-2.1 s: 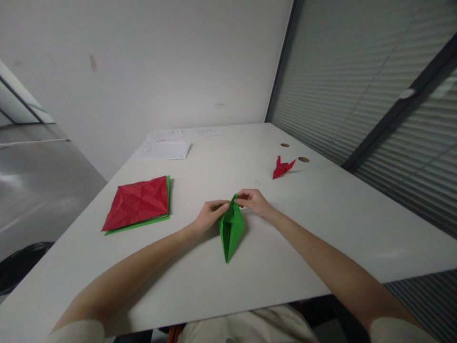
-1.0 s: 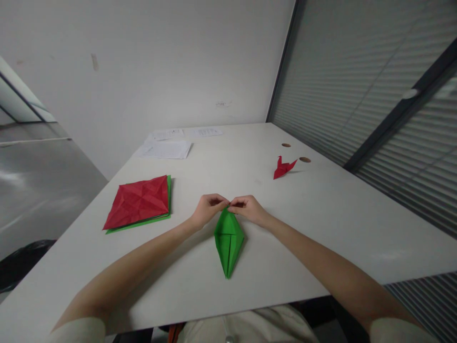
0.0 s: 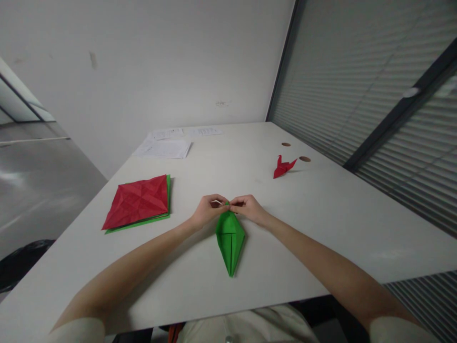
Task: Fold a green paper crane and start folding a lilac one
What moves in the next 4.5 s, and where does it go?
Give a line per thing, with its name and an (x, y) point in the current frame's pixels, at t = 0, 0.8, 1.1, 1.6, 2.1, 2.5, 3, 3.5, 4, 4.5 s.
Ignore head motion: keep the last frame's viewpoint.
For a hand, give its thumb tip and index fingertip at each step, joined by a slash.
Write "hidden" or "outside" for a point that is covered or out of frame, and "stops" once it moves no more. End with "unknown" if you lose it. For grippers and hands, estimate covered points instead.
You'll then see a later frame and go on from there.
green origami paper: (231, 238) (229, 237) (229, 237) (224, 233) (221, 231) (224, 230) (225, 227) (226, 232) (223, 241) (223, 242)
left hand: (231, 206)/(228, 205) (229, 203)/(226, 204) (229, 203)/(227, 205) (225, 197)/(222, 200) (224, 196)/(220, 199) (224, 196)/(220, 199) (225, 200)/(225, 204) (228, 203)/(229, 207) (233, 211)/(233, 214) (234, 212)/(233, 215)
right hand: (227, 209)/(226, 209) (227, 207)/(227, 209) (227, 206)/(227, 209) (225, 213)/(224, 211) (224, 217)/(225, 215) (224, 219)/(226, 216) (226, 216)/(227, 213) (227, 204)/(229, 205) (230, 207)/(231, 207) (229, 208)/(232, 209)

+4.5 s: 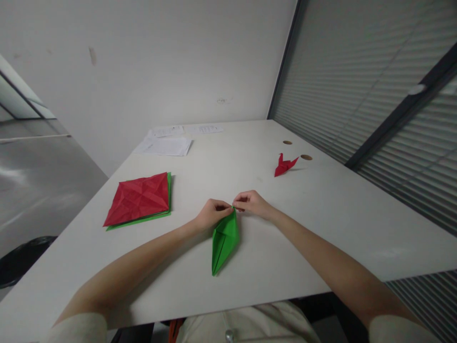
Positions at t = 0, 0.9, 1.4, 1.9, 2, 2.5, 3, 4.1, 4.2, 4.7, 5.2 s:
green origami paper: (225, 239) (225, 239) (225, 240) (226, 241) (226, 241) (225, 239) (226, 240) (226, 242) (226, 242) (226, 242) (230, 230)
right hand: (232, 205)/(234, 207) (231, 203)/(234, 206) (231, 204)/(234, 206) (231, 204)/(233, 205) (230, 204)/(233, 206) (231, 205)/(232, 205) (231, 205)/(233, 206) (231, 204)/(233, 206) (231, 204)/(232, 206) (230, 205)/(232, 206) (235, 196)/(237, 198)

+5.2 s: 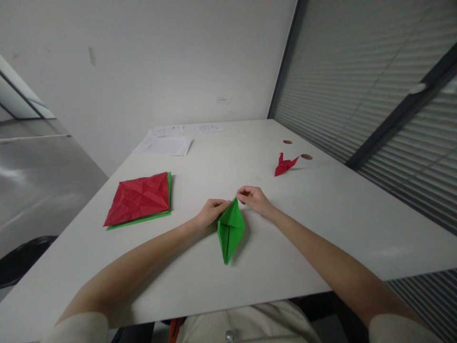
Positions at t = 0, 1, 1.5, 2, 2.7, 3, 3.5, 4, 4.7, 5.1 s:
green origami paper: (231, 230) (237, 215) (241, 220) (240, 218) (241, 215) (225, 205) (217, 203) (220, 202) (226, 199) (231, 199)
left hand: (233, 202)/(233, 211) (235, 213)/(236, 204) (241, 233)/(244, 215) (237, 231)/(246, 225) (239, 233)/(248, 225) (231, 217)/(233, 211) (221, 204)/(224, 204) (223, 204)/(229, 202) (231, 218)/(234, 199) (230, 222)/(232, 202)
right hand: (236, 196)/(237, 197) (242, 192)/(244, 196) (246, 194)/(247, 195) (247, 193)/(247, 193) (247, 189)/(247, 189) (236, 202)/(230, 199) (240, 198)/(232, 199) (239, 204)/(233, 206) (240, 204)/(229, 200) (244, 200)/(236, 196)

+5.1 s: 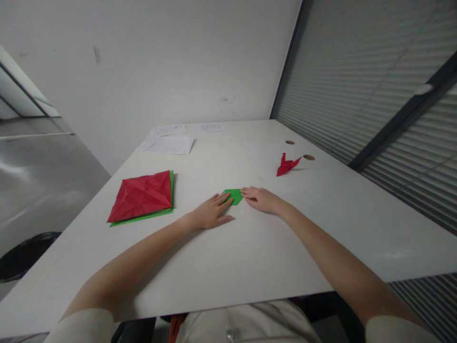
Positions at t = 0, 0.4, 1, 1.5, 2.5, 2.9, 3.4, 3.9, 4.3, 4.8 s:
green origami paper: (233, 197) (239, 196) (241, 200) (242, 200) (240, 199) (236, 199) (234, 200) stops
left hand: (233, 220)/(234, 200) (232, 224)/(238, 208) (228, 213)/(240, 207) (234, 225)/(245, 220) (234, 230)/(242, 221) (240, 232)/(244, 210) (239, 227)/(241, 213) (241, 235)/(246, 210) (238, 221)/(243, 205) (233, 212)/(234, 208)
right hand: (246, 199)/(238, 195) (248, 192)/(244, 192) (244, 194)/(241, 184) (244, 195)/(241, 185) (246, 193)/(243, 183) (240, 200)/(239, 192) (245, 191)/(241, 189) (238, 203)/(233, 190) (239, 207)/(235, 193) (239, 210)/(234, 194)

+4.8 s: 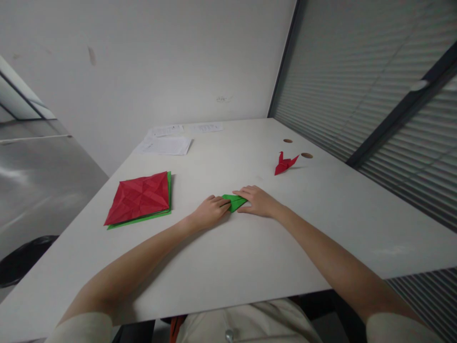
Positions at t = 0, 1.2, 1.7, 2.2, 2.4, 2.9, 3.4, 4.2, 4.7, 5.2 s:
left hand: (230, 213)/(231, 209) (235, 221)/(240, 209) (229, 211)/(233, 203) (231, 215)/(235, 199) (231, 216)/(236, 197) (225, 209)/(225, 208) (225, 210)/(234, 206) (231, 218)/(234, 205) (228, 215)/(227, 216) (230, 217)/(232, 209)
right hand: (237, 211)/(232, 194) (240, 199)/(236, 187) (236, 208)/(229, 202) (236, 208)/(231, 200) (236, 206)/(234, 200) (238, 206)/(240, 206) (241, 207)/(236, 204) (240, 216)/(235, 207) (242, 217)/(236, 210) (237, 216)/(235, 219)

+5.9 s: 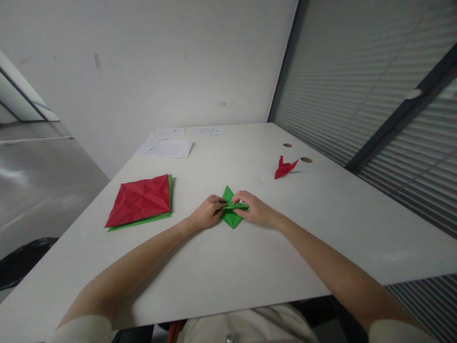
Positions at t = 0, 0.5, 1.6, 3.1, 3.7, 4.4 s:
green origami paper: (231, 209) (239, 216) (239, 220) (234, 213) (234, 213) (229, 214)
left hand: (225, 210)/(232, 207) (228, 215)/(234, 211) (224, 219)/(236, 215) (224, 209)/(222, 209) (221, 211)/(221, 209) (227, 202)/(228, 199)
right hand: (234, 210)/(232, 207) (240, 211)/(234, 214) (236, 222)/(231, 219) (235, 208)/(237, 209) (240, 211)/(242, 212) (234, 210)/(242, 215)

